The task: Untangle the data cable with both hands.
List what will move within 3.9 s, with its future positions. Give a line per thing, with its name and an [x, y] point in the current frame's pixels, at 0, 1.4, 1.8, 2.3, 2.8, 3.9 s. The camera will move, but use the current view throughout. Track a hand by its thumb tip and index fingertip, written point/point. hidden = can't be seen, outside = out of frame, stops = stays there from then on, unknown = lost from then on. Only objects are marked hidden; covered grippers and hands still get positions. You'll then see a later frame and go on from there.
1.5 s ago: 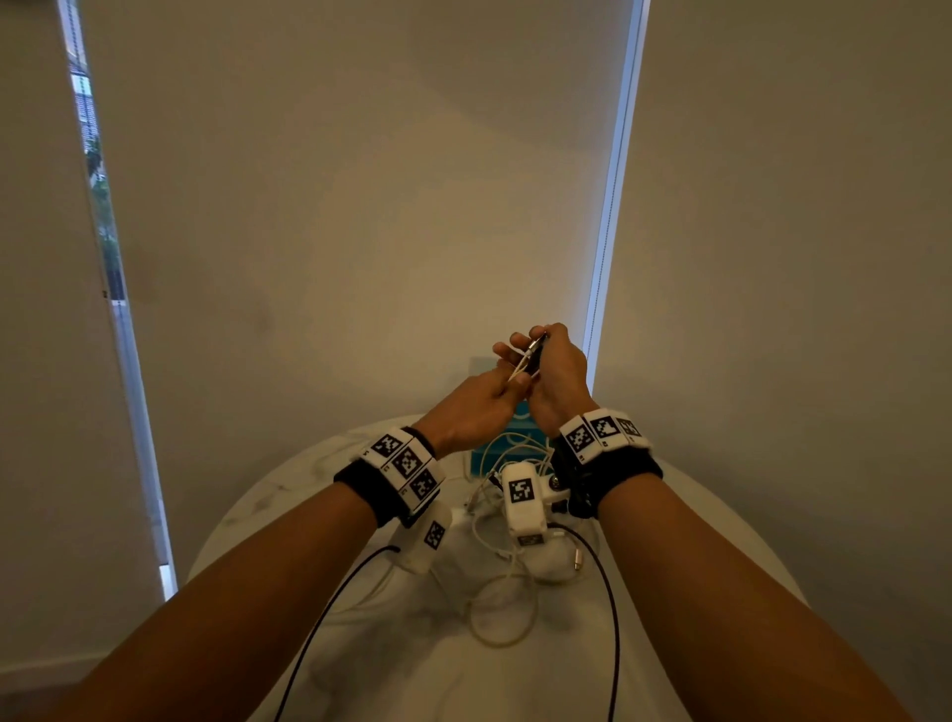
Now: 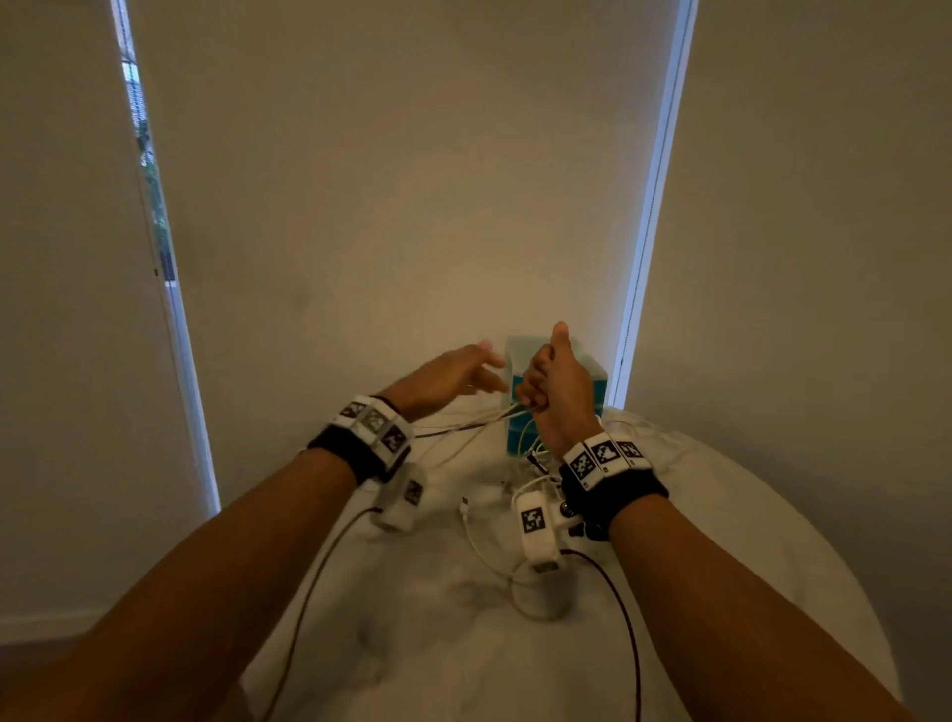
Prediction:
bunch of black and white data cables: [498, 415] [518, 424] [442, 394] [463, 393] [482, 419] [453, 397]
tangle of white cables: [521, 491] [555, 492] [569, 484] [556, 477] stops
left hand: [488, 350]/[502, 381] [550, 429]/[541, 447] [465, 379]/[479, 379] [495, 390]/[497, 407] [498, 392]/[494, 441] [476, 389]/[500, 396]
right hand: [561, 327]/[547, 372] [592, 440]/[587, 425] [622, 453]/[614, 447] [615, 417]/[587, 415] [590, 378]/[575, 376] [575, 439]/[570, 420]

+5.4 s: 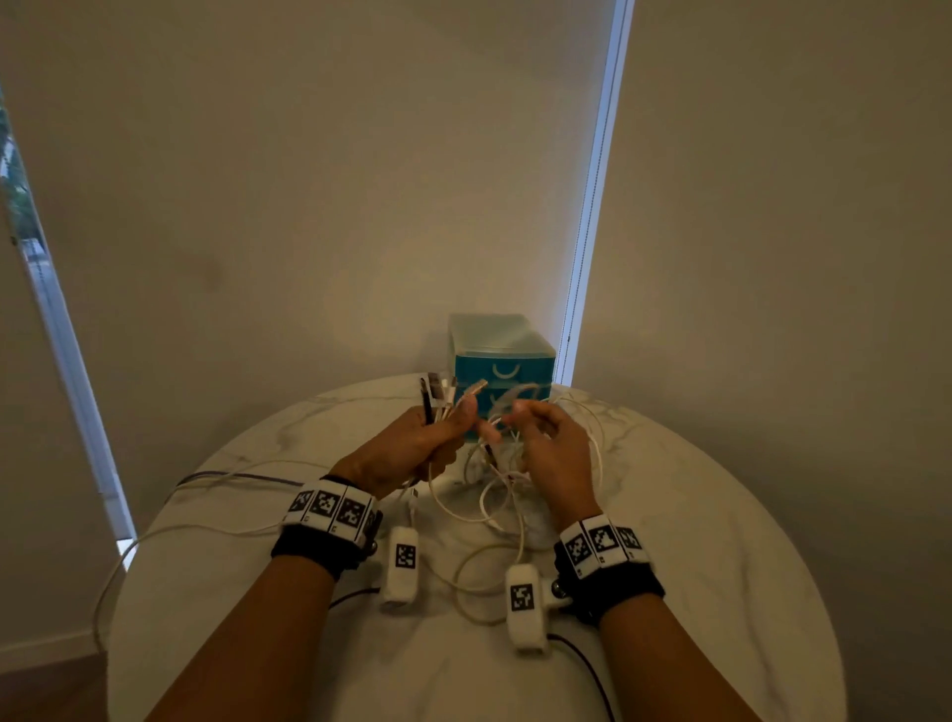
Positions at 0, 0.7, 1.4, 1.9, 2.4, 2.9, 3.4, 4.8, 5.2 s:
bunch of black and white data cables: [439, 402] [426, 395] [409, 378] [395, 373] [445, 399] [426, 399] [430, 394] [444, 402] [421, 404]
tangle of white cables: [498, 476] [495, 478] [500, 463] [483, 465] [493, 465] [503, 464] [496, 470] [497, 470] [504, 451]
left hand: [475, 400]/[495, 436] [462, 373]/[472, 429] [447, 382]/[451, 406] [433, 362]/[453, 375] [456, 373]/[498, 434] [463, 385]/[472, 425] [466, 406]/[468, 427] [491, 409]/[491, 412] [458, 424]/[438, 441]
right hand: [518, 403]/[515, 406] [503, 405]/[490, 406] [518, 420]/[513, 420] [516, 408]/[517, 391] [524, 396]/[518, 398] [541, 386]/[527, 376] [486, 443]/[486, 419] [502, 412]/[497, 406] [579, 385]/[573, 383]

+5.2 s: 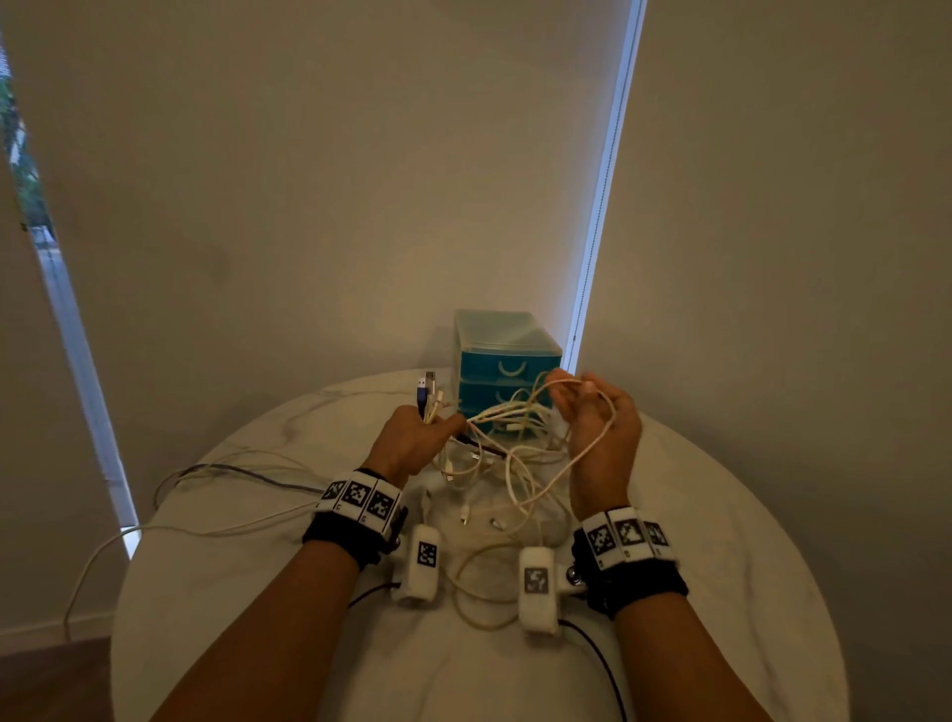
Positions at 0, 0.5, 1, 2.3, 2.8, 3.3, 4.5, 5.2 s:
bunch of black and white data cables: [428, 400] [450, 400] [463, 405] [428, 384] [440, 394] [340, 329] [457, 378] [463, 382]
tangle of white cables: [510, 450] [506, 472] [502, 474] [488, 472] [495, 472] [503, 491] [484, 493] [484, 493]
left hand: [465, 422]/[445, 438] [494, 407]/[487, 405] [508, 431]/[502, 428] [480, 387]/[472, 391] [491, 411]/[485, 406] [380, 317]/[390, 341] [469, 384]/[475, 396] [468, 400]/[472, 405]
right hand: [587, 385]/[581, 384] [553, 393]/[549, 388] [550, 396]/[543, 389] [499, 408]/[523, 385] [526, 396]/[532, 407] [617, 341]/[615, 339] [452, 336]/[465, 335] [471, 335]/[446, 336]

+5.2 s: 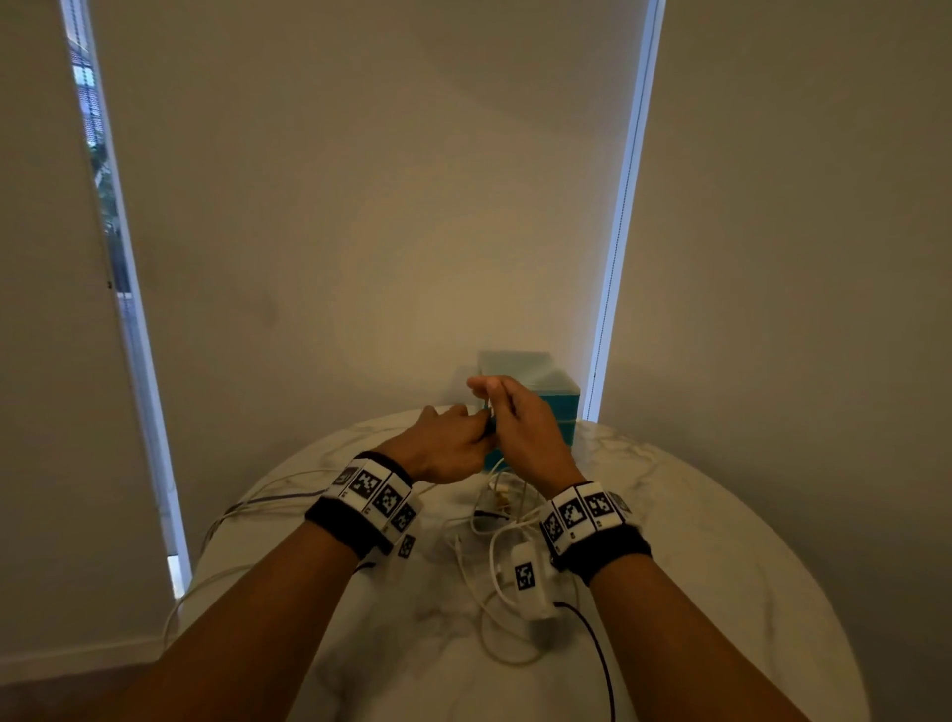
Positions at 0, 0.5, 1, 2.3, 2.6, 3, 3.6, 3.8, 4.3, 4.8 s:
bunch of black and white data cables: [488, 421] [493, 418] [493, 423] [504, 429] [487, 401] [472, 433] [477, 443] [474, 445] [479, 435] [441, 427]
tangle of white cables: [501, 524] [501, 524] [501, 524] [501, 524] [518, 531] [539, 497] [532, 512] [535, 501] [532, 490] [524, 474]
left hand: [493, 438]/[496, 442] [502, 432]/[511, 439] [509, 431]/[510, 422] [500, 377]/[514, 455] [492, 396]/[479, 437] [503, 440]/[478, 453] [508, 456]/[487, 469] [505, 455]/[483, 468] [507, 428]/[508, 468] [471, 431]/[467, 443]
right hand: [495, 379]/[472, 379] [507, 384]/[478, 387] [506, 395]/[510, 416] [523, 383]/[526, 401] [505, 435]/[518, 453] [564, 473]/[589, 462] [533, 558]/[541, 546] [549, 504]/[553, 503] [569, 453]/[575, 445] [619, 437]/[633, 433]

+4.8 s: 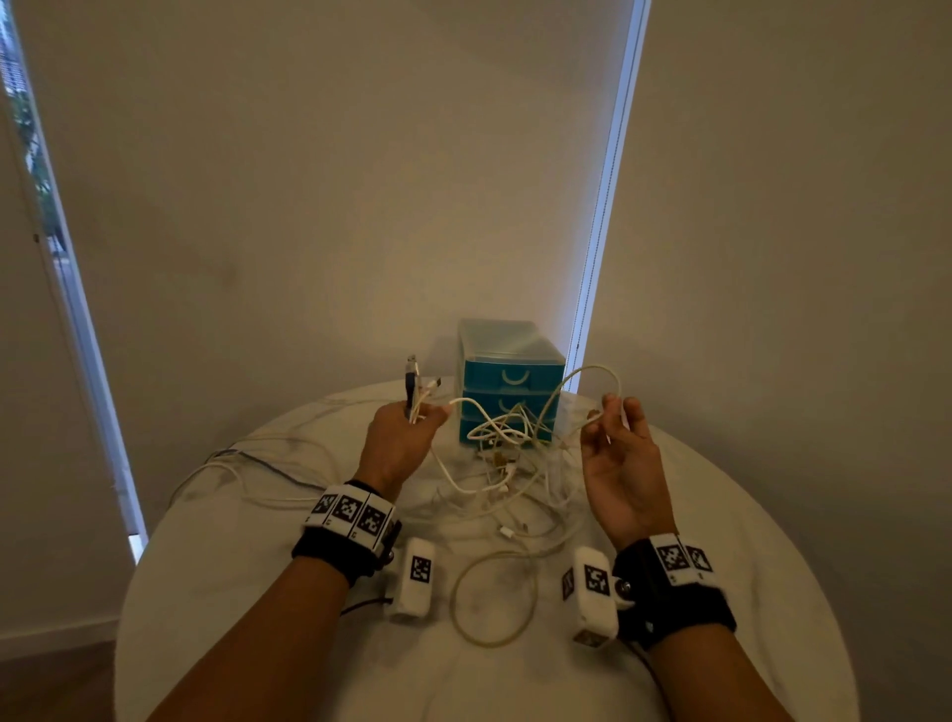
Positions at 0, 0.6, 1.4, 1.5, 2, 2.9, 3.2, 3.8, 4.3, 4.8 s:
bunch of black and white data cables: [415, 397] [414, 386] [438, 380] [437, 380] [407, 365] [395, 362] [430, 375] [468, 419] [461, 406] [406, 374]
tangle of white cables: [506, 447] [504, 452] [511, 443] [506, 449] [489, 463] [499, 461] [491, 465] [508, 477] [501, 485] [483, 464]
left hand: [448, 401]/[443, 415] [462, 390]/[459, 400] [458, 369]/[480, 410] [458, 367]/[479, 399] [432, 364]/[435, 391] [428, 359]/[447, 367] [465, 378]/[481, 393] [511, 447]/[512, 435] [508, 427]/[498, 421] [466, 379]/[467, 373]
right hand: [606, 407]/[621, 403] [496, 533]/[466, 504] [567, 413]/[560, 398] [543, 415]/[535, 403] [530, 415]/[514, 430] [544, 460]/[535, 463] [496, 454]/[505, 434] [566, 401]/[539, 398] [548, 398]/[524, 394] [513, 428]/[521, 409]

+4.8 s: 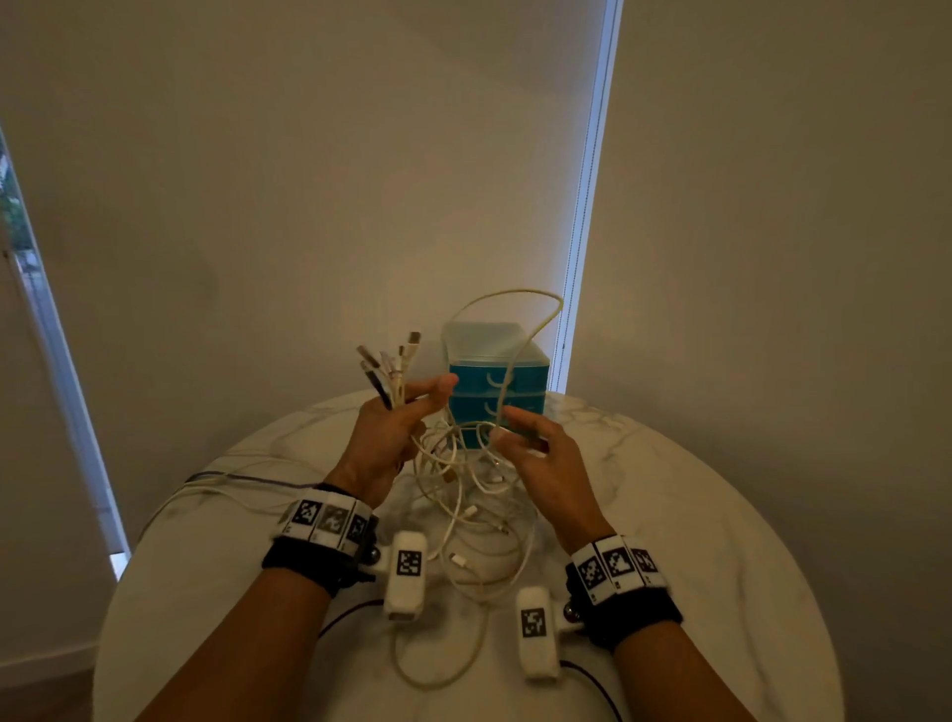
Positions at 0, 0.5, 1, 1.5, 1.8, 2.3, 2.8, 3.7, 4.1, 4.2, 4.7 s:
bunch of black and white data cables: [388, 381] [421, 412] [468, 429] [447, 404] [435, 393] [434, 390] [425, 418] [158, 281] [405, 364] [422, 381] [429, 399]
tangle of white cables: [469, 469] [482, 478] [493, 492] [485, 492] [480, 492] [478, 494] [480, 490] [451, 500] stops
left hand: [449, 384]/[451, 378] [461, 447]/[455, 432] [494, 453]/[480, 470] [499, 433]/[490, 415] [477, 408]/[475, 410] [475, 403]/[476, 407] [450, 448]/[450, 441] [175, 260]/[219, 281] [420, 364]/[418, 396] [431, 390]/[427, 415] [416, 419]/[422, 429]
right hand: [499, 432]/[506, 413] [540, 396]/[533, 405] [562, 390]/[554, 409] [579, 385]/[551, 401] [540, 391]/[512, 407] [490, 437]/[491, 431] [568, 387]/[559, 386] [401, 427]/[388, 425] [430, 326]/[449, 346] [403, 348]/[447, 353] [421, 353]/[435, 371]

